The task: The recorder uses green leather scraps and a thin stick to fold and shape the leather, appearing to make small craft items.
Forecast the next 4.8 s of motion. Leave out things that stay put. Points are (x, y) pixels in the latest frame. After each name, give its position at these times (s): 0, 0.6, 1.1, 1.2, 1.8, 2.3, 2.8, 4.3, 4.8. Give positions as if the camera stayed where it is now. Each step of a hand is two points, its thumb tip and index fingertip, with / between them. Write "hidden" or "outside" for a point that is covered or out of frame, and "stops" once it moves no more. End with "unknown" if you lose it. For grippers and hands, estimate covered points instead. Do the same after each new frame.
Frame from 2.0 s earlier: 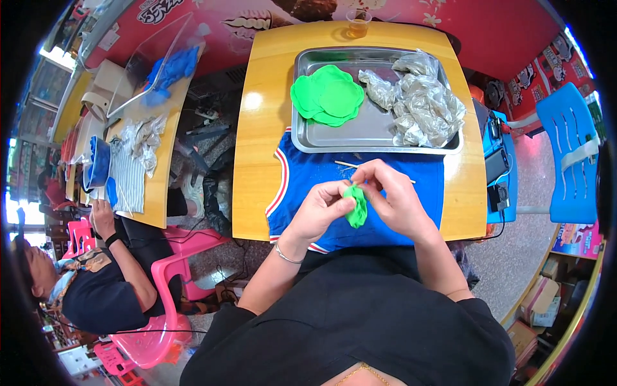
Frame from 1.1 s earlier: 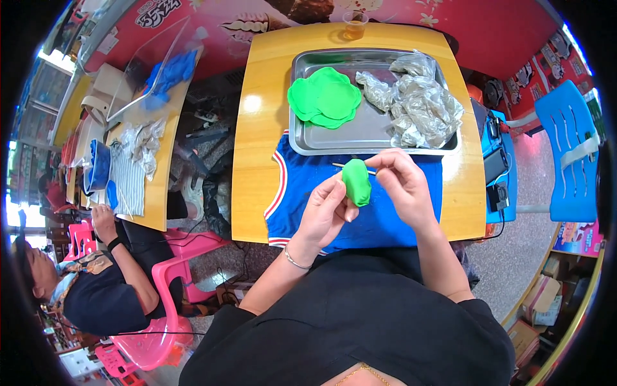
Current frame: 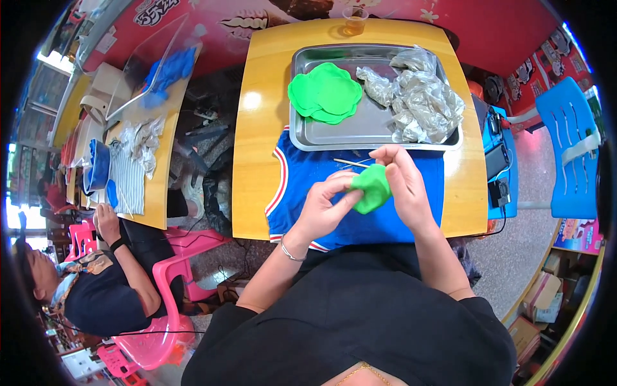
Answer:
green scalloped leather pouch: (371, 188) (368, 195) (362, 169) (358, 168) (360, 189) (348, 189) (323, 181) (327, 190) (331, 199)
left hand: (363, 193)/(368, 188) (361, 203)/(372, 194) (328, 169)/(323, 148) (352, 180)/(346, 157) (355, 184)/(355, 181) (336, 184)/(339, 183) (306, 174)/(310, 169) (308, 180)/(327, 156) (309, 173)/(333, 153)
right hand: (385, 158)/(379, 157) (372, 164)/(375, 166) (384, 162)/(389, 159) (379, 165)/(386, 156) (367, 173)/(373, 164) (372, 180)/(370, 157) (388, 168)/(385, 160) (359, 200)/(353, 195) (362, 200)/(356, 197)

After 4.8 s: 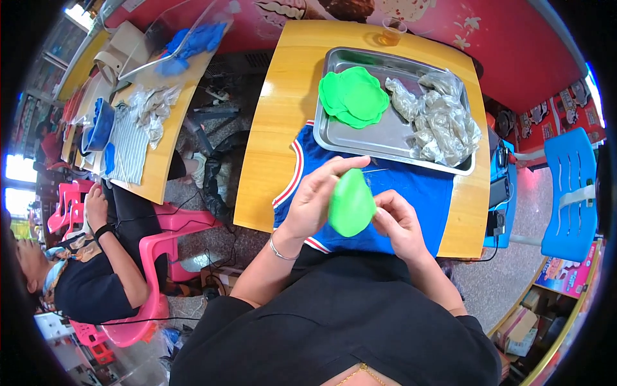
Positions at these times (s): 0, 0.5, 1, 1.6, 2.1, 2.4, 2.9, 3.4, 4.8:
green scalloped leather pouch: (351, 203) (379, 188) (376, 186) (368, 194) (362, 192) (357, 190) (350, 192) (352, 198) (349, 198)
left hand: (339, 174)/(364, 158) (360, 194)/(349, 194) (366, 200)/(351, 200) (354, 188)/(354, 185) (344, 185)/(350, 169) (342, 181)/(348, 161) (345, 176)/(353, 164) (344, 181)/(349, 176) (343, 182)/(351, 176)
right hand: (378, 208)/(373, 204) (383, 208)/(381, 202) (387, 202)/(388, 183) (382, 209)/(381, 197) (381, 204)/(381, 176) (379, 204)/(383, 172) (383, 201)/(378, 183) (380, 203)/(381, 197) (377, 203)/(376, 200)

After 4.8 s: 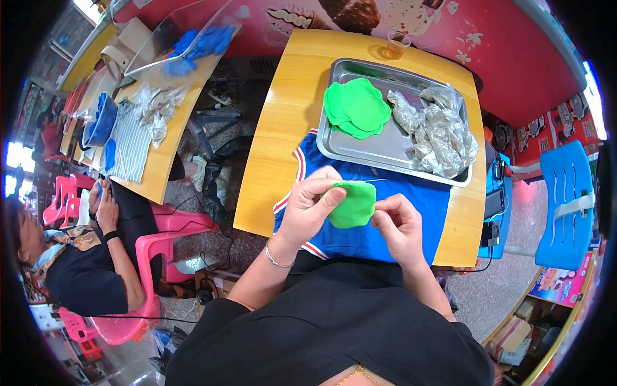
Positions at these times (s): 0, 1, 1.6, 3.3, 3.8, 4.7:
green scalloped leather pouch: (352, 204) (347, 197) (331, 172) hidden (315, 237) (348, 188)
thin wooden stick: (375, 210) (371, 206) (389, 192) (378, 181) stops
left hand: (346, 188)/(354, 184) (336, 181)/(344, 182) (307, 149)/(322, 150) outside (327, 187)/(329, 194) (339, 174)/(345, 175)
right hand: (377, 210)/(376, 208) (376, 208)/(375, 203) (392, 199)/(392, 195) unknown

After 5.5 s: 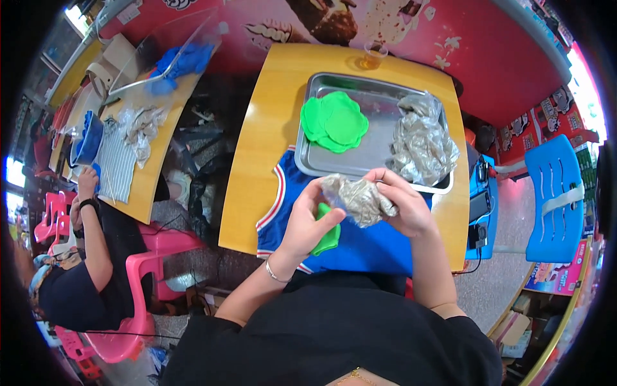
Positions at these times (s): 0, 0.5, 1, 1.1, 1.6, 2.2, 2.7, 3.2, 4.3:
green scalloped leather pouch: (327, 232) (327, 247) (319, 253) (317, 251) (329, 250) (335, 255) (330, 254) (318, 243) (340, 252)
small clear plastic bag of brownish filling: (360, 199) (347, 221) (354, 219) (354, 219) (355, 216) (349, 216) (353, 208) (385, 190) (374, 209)
left hand: (348, 202)/(345, 183) (344, 209)/(339, 206) (351, 228)/(348, 217) (348, 231)/(346, 218) (352, 216)/(349, 204) (361, 222)/(356, 210) (347, 214)/(349, 200) (328, 195)/(338, 201) (366, 216)/(370, 201)
right hand: (383, 183)/(368, 176) (362, 218)/(354, 206) (383, 197)/(367, 201) (388, 198)/(373, 200) (360, 216)/(361, 204) (365, 201)/(369, 202) (367, 187)/(369, 188) (415, 181)/(419, 179) (396, 183)/(392, 187)

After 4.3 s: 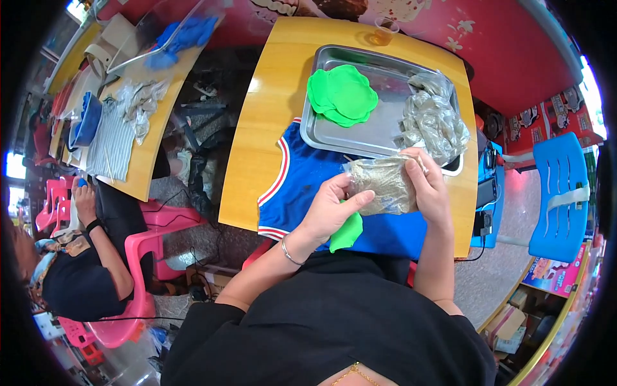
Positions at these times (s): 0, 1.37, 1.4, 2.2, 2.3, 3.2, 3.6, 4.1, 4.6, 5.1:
green scalloped leather pouch: (346, 230) (349, 189) (349, 189) (350, 192) (351, 192) (354, 196) (357, 198) (355, 195) stops
small clear plastic bag of brownish filling: (383, 185) (400, 178) (400, 178) (385, 171) (386, 171) (380, 177) (387, 186) (389, 191) (390, 197) (382, 195)
left hand: (376, 192)/(380, 176) (344, 173)/(346, 171) (344, 174)/(347, 171) (359, 186)/(362, 182) (360, 186)/(363, 182) (362, 180)/(365, 184) (366, 184)/(369, 186) (361, 176)/(370, 181) (362, 178)/(371, 182) (371, 185)/(376, 182)
right hand: (408, 158)/(404, 163) (394, 192)/(399, 172) (393, 191)/(399, 172) (380, 188)/(385, 173) (379, 186)/(383, 172) (376, 188)/(377, 185) (379, 192)/(383, 189) (379, 194)/(384, 179) (381, 197)/(380, 191) (375, 192)/(382, 185)

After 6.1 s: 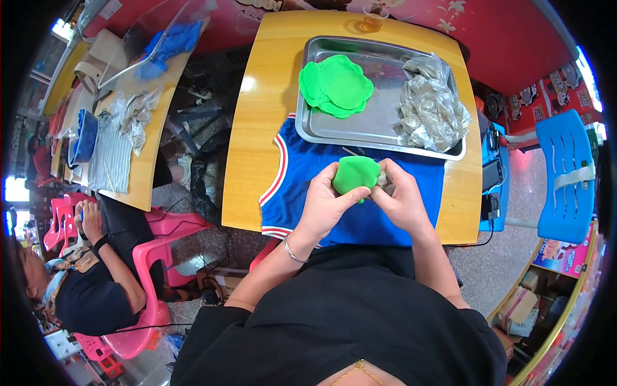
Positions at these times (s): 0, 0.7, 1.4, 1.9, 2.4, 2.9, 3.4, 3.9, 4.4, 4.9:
green scalloped leather pouch: (356, 177) (354, 201) (356, 197) (349, 195) (347, 198) (355, 196) (357, 178) (349, 192) (343, 200) (354, 184)
small clear plastic bag of brownish filling: (382, 179) (379, 198) (383, 188) (373, 193) (376, 197) (380, 192) (378, 189) (380, 184) (371, 197) (387, 181)
left hand: (369, 186)/(362, 163) (364, 182)/(364, 181) (369, 181)/(366, 180) (356, 173)/(358, 175) (353, 174)/(354, 179) (372, 188)/(370, 181) (368, 184)/(361, 170) (369, 195)/(361, 180) (353, 178)/(356, 181) (364, 184)/(359, 168)
right hand: (376, 183)/(374, 176) (375, 196)/(375, 178) (373, 185)/(376, 182) (380, 180)/(378, 181) (374, 194)/(376, 191) (368, 188)/(375, 177) (372, 184)/(372, 174) (368, 183)/(375, 168) (367, 193)/(371, 187) (371, 177)/(376, 166)

